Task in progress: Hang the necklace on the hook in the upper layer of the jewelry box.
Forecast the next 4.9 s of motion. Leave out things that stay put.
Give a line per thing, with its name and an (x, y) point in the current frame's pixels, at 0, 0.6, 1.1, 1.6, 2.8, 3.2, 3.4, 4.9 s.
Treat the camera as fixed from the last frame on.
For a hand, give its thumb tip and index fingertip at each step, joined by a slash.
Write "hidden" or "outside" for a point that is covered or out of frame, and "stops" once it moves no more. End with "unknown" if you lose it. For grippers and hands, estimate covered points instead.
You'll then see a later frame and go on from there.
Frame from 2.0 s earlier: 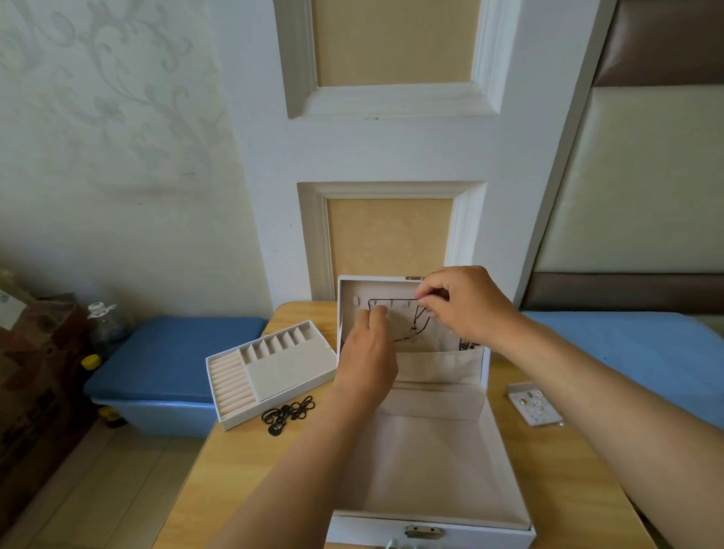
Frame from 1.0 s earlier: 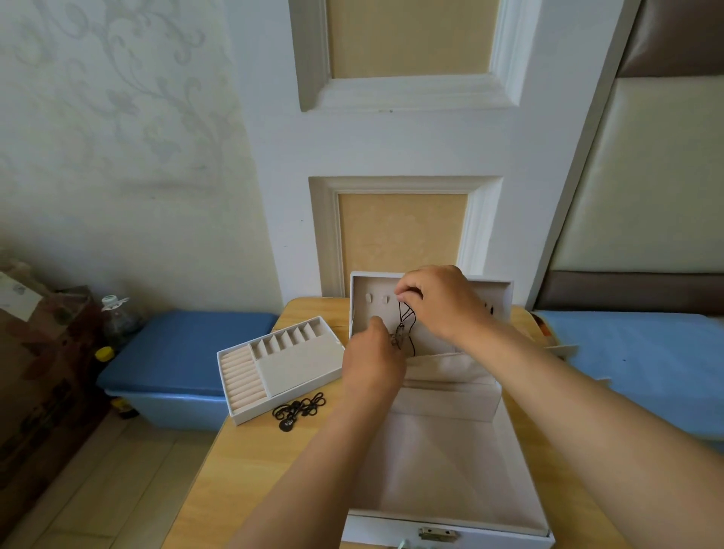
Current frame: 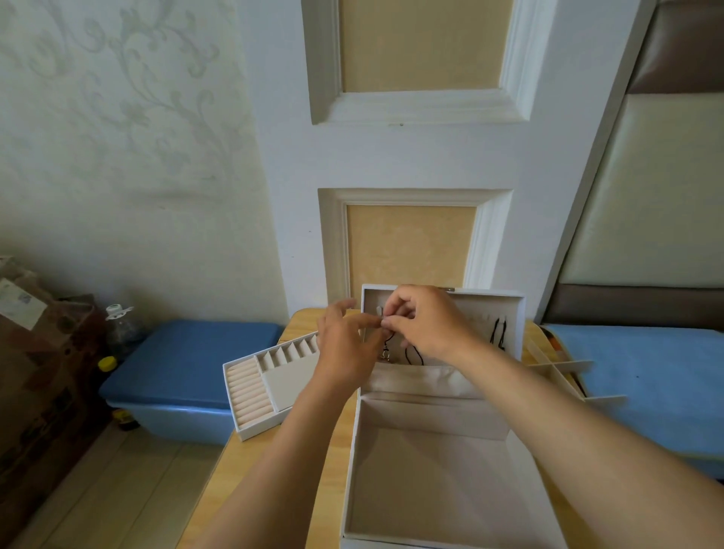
black cord necklace: (394, 346) (387, 324) (378, 309) (378, 310) (391, 336) (380, 334) stops
left hand: (385, 323)/(383, 316) (372, 313)/(375, 323) (368, 311)/(365, 324) (367, 308)/(369, 301) (369, 312)/(367, 303) (369, 324)/(369, 307) (370, 333)/(373, 308) (345, 374)/(341, 346)
right hand: (387, 319)/(388, 318) (398, 310)/(394, 315) (392, 303)/(394, 313) (395, 305)/(393, 316) (423, 348)/(414, 350) (386, 368)/(383, 362) (403, 362)/(396, 359) (402, 366)/(388, 362)

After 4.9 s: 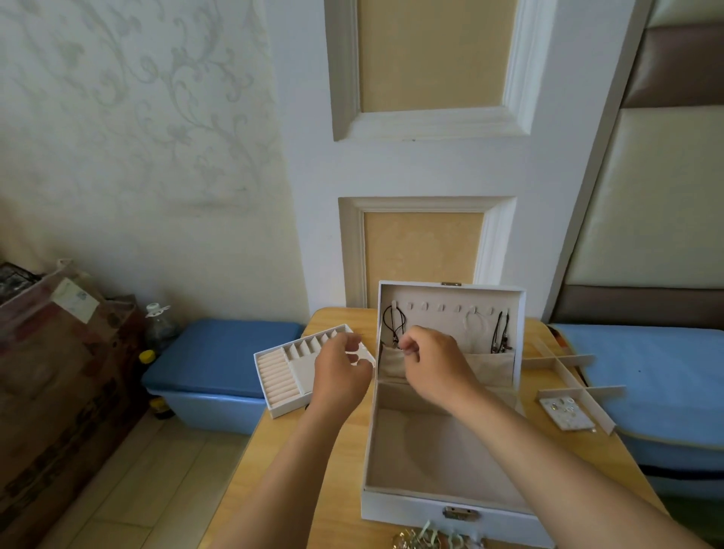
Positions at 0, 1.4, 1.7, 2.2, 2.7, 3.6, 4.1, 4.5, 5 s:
black cord necklace with dark pendant: hidden (316, 421) (312, 421) (307, 416) (318, 413) (358, 398) (356, 409) (341, 415) (336, 410)
left hand: (364, 359)/(360, 335) (306, 431)/(323, 417) (298, 426)/(311, 417) (295, 428)/(309, 409) (307, 401)/(309, 390) (342, 384)/(352, 390) (340, 385)/(351, 377) (349, 383)/(350, 379) (342, 389)/(345, 380)
right hand: (414, 352)/(401, 349) (330, 423)/(328, 418) (323, 425)/(324, 418) (316, 426)/(311, 419) (335, 402)/(319, 398) (396, 371)/(385, 366) (387, 367)/(371, 363) (358, 372)/(352, 371) (352, 376)/(343, 374)

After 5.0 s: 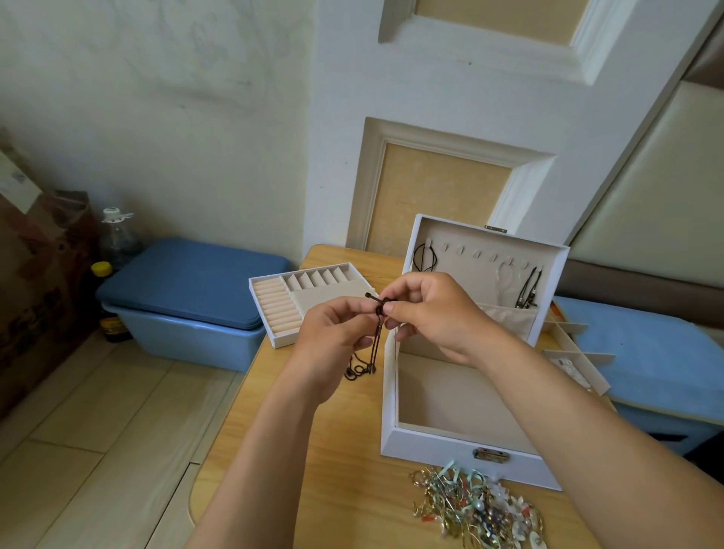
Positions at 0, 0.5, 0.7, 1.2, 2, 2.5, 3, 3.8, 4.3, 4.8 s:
black cord necklace with dark pendant: (372, 342) (369, 344) (373, 322) (386, 305) (452, 340) (498, 387) (506, 340) (574, 275) (589, 253) (565, 275)
left hand: (375, 321)/(380, 312) (372, 318)/(376, 315) (368, 332)/(375, 329) (338, 360)/(351, 363) (336, 326)/(344, 326) (431, 326)/(434, 329) (524, 192)/(544, 189) (716, 0)/outside outside (609, 32)/(644, 43)
right hand: (387, 309)/(381, 305) (391, 302)/(389, 300) (398, 291)/(394, 288) (434, 240)/(432, 233) (568, 300)/(567, 289) (579, 337)/(576, 326) (547, 398)/(544, 382) (526, 403)/(504, 389) (516, 320)/(503, 295) (528, 356)/(528, 369)

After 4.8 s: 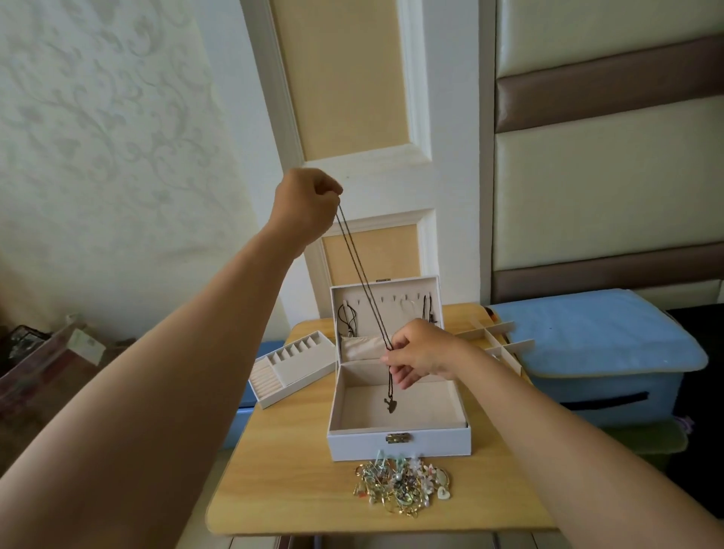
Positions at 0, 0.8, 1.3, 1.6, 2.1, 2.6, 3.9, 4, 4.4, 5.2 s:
black cord necklace with dark pendant: (371, 308) (400, 353) (411, 362) (397, 353) (402, 358) (404, 370) (400, 381) stops
left hand: (320, 202)/(341, 198) (355, 343)/(366, 334) (407, 341)/(412, 340) (404, 330)/(405, 333) (399, 345)/(400, 334) (388, 358)/(399, 350) (383, 357)/(378, 354) (381, 356)/(376, 352) (389, 359)/(385, 355) (393, 357)/(389, 349)
right hand: (386, 360)/(394, 369) (386, 315)/(397, 324) (393, 309)/(402, 321) (395, 296)/(401, 308) (389, 294)/(395, 305) (400, 341)/(396, 332) (405, 349)/(403, 350) (404, 349)/(403, 351) (400, 347)/(395, 349) (393, 358)/(387, 348)

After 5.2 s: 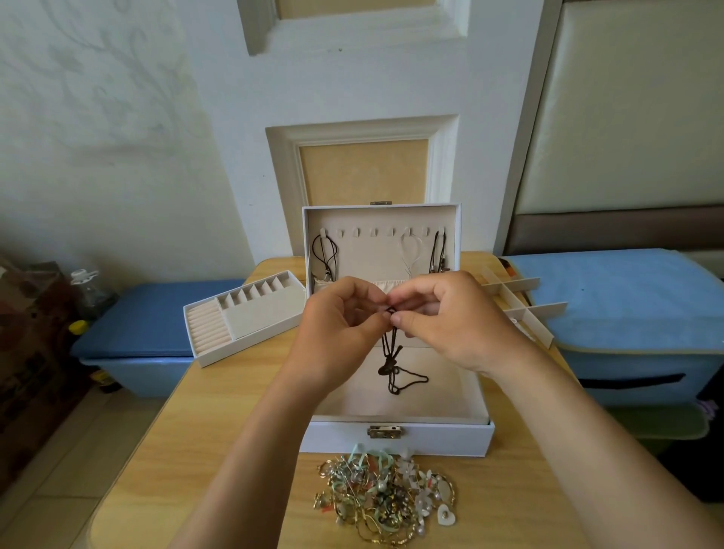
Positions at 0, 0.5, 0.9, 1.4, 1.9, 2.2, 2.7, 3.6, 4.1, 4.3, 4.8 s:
black cord necklace with dark pendant: (393, 360) (392, 357) (370, 338) (364, 341) (363, 343) (362, 343) (355, 348) (362, 352) (357, 348) (360, 340) (354, 314)
left hand: (389, 316)/(384, 303) (378, 309)/(381, 301) (359, 294)/(364, 284) (349, 289)/(351, 277) (347, 287)/(350, 270) (348, 284)/(348, 268) (345, 282)/(347, 256) (361, 291)/(358, 252) (361, 284)/(356, 251) (357, 281)/(355, 256) (350, 267)/(333, 250)
right hand: (388, 317)/(382, 302) (393, 308)/(382, 300) (360, 374)/(370, 374) (362, 375)/(369, 385) (360, 383)/(368, 394) (360, 386)/(369, 399) (357, 391)/(363, 402) (377, 301)/(365, 276) (359, 298)/(364, 295) (360, 283)/(363, 284) (357, 261)/(349, 257)

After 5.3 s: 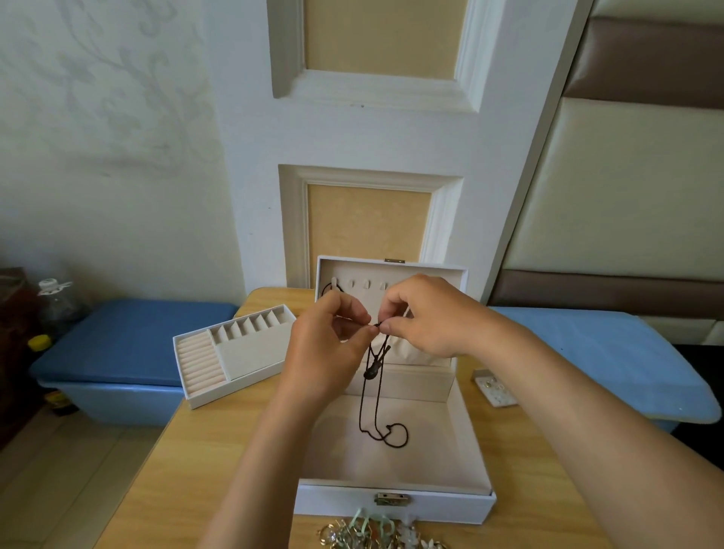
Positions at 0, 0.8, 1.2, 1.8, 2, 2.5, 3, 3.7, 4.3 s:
black cord necklace with dark pendant: (374, 379) (386, 261) (392, 224) (365, 283) (363, 305) (366, 310) stops
left hand: (373, 329)/(362, 320) (341, 348)/(357, 331) (342, 357)/(355, 336) (341, 354)/(364, 329) (344, 349)/(363, 328) (360, 286)/(360, 271) (356, 285)/(360, 286) (350, 280)/(351, 295) (356, 292)/(349, 304)
right hand: (377, 323)/(379, 327) (400, 183)/(395, 191) (410, 142)/(402, 151) (368, 234)/(368, 239) (364, 272)/(365, 279) (365, 276)/(363, 283) (375, 280)/(371, 282) (380, 284)/(384, 290) (377, 298)/(383, 301)

